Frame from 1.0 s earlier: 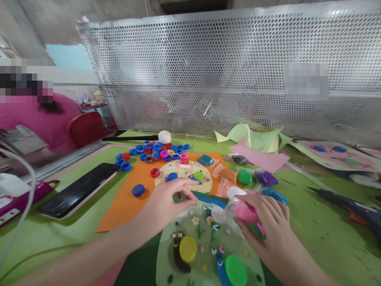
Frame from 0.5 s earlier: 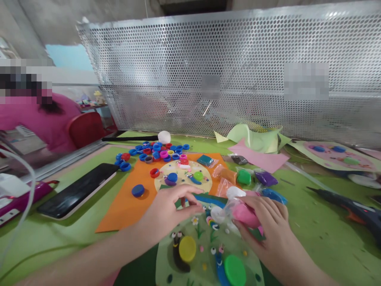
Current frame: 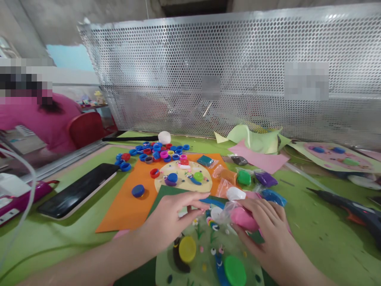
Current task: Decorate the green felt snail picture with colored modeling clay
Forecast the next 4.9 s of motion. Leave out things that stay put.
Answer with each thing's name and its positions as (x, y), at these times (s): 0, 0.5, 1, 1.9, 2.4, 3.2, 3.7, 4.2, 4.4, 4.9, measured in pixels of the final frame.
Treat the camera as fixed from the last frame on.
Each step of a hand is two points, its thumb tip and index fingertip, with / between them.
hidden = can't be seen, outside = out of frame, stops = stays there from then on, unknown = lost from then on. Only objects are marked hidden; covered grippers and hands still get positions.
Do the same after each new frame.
bag of pink clay: (243, 218) (242, 229) (245, 254) (249, 232) (253, 205) (251, 207) (251, 209) hidden hidden hidden
small piece of pink clay: hidden hidden hidden hidden (208, 219) (203, 225) hidden hidden hidden hidden
left hand: (202, 210)/(209, 196) (220, 241)/(221, 240) (218, 235)/(221, 243) (207, 220)/(215, 199) (204, 219)/(209, 195) (205, 225)/(208, 199) (206, 227)/(210, 205) (219, 256)/(214, 199) (214, 252)/(216, 200) outside/(209, 224)
right hand: (237, 219)/(235, 204) (234, 231)/(232, 217) (244, 230)/(240, 238) (246, 216)/(245, 221) (248, 200)/(252, 183) (243, 205)/(245, 189) (243, 207)/(242, 192) (213, 253)/(222, 214) (216, 246)/(219, 219) (215, 244)/(200, 209)

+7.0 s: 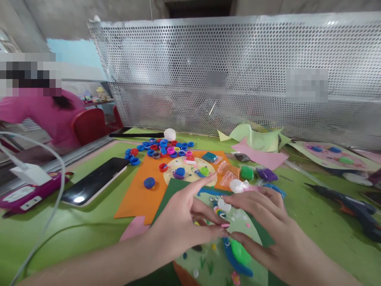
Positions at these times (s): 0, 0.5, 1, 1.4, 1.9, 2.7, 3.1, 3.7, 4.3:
small piece of pink clay: (225, 226) (232, 237) (237, 247) (234, 236) (234, 233) (232, 226) (230, 225) (229, 223) (233, 212)
left hand: (231, 230)/(211, 177) (225, 240)/(228, 182) (242, 285)/(235, 192) (242, 241)/(214, 182) (239, 240)/(218, 189) (234, 226)/(219, 190) (232, 221)/(218, 189) (234, 229)/(219, 191) (214, 208)/(213, 174)
right hand: (236, 227)/(228, 203) (226, 236)/(221, 210) (231, 241)/(224, 211) (237, 228)/(231, 206) (232, 237)/(229, 222) (237, 230)/(233, 227) (236, 228)/(231, 217) (242, 223)/(234, 225) (242, 213)/(236, 212)

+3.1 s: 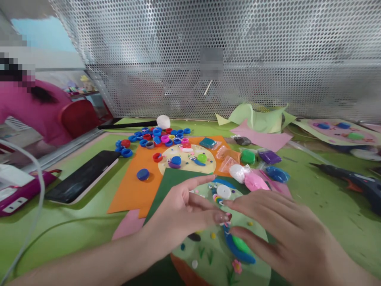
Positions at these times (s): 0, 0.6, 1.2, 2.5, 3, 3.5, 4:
small piece of pink clay: (229, 216) (228, 215) (232, 201) hidden hidden hidden hidden
left hand: (230, 214)/(215, 178) (233, 222)/(217, 179) (210, 198)/(208, 161) (202, 205)/(220, 172) (202, 206)/(218, 173) (205, 212)/(221, 178) (206, 214)/(227, 180)
right hand: (235, 221)/(229, 210) (243, 216)/(233, 217) (242, 201)/(235, 201) (233, 201)/(227, 204) (232, 201)/(230, 207) (234, 202)/(231, 208) (238, 204)/(235, 206)

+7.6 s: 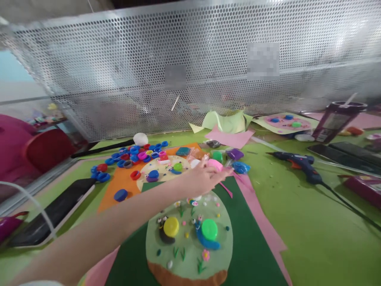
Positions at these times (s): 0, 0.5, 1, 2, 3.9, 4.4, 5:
pink plastic sculpting tool: (226, 189) (227, 186) (196, 186) hidden hidden hidden (218, 203)
left hand: (209, 179)/(230, 170) (220, 178)/(239, 171) (198, 184)/(192, 160) (166, 208)/(181, 192) (168, 211)/(184, 193) (165, 213)/(183, 191) (166, 208)/(182, 194)

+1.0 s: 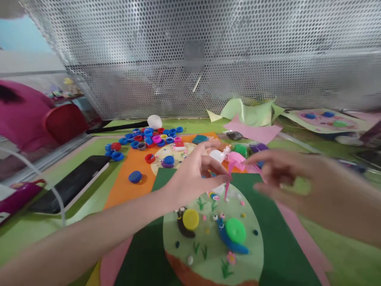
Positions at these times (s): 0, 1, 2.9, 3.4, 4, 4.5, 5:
pink plastic sculpting tool: (229, 180) hidden hidden hidden (250, 202) (247, 199) (246, 200)
left hand: (232, 179)/(224, 149) (187, 197)/(206, 183) (188, 201)/(208, 185) (185, 203)/(208, 183) (187, 198)/(207, 186) stops

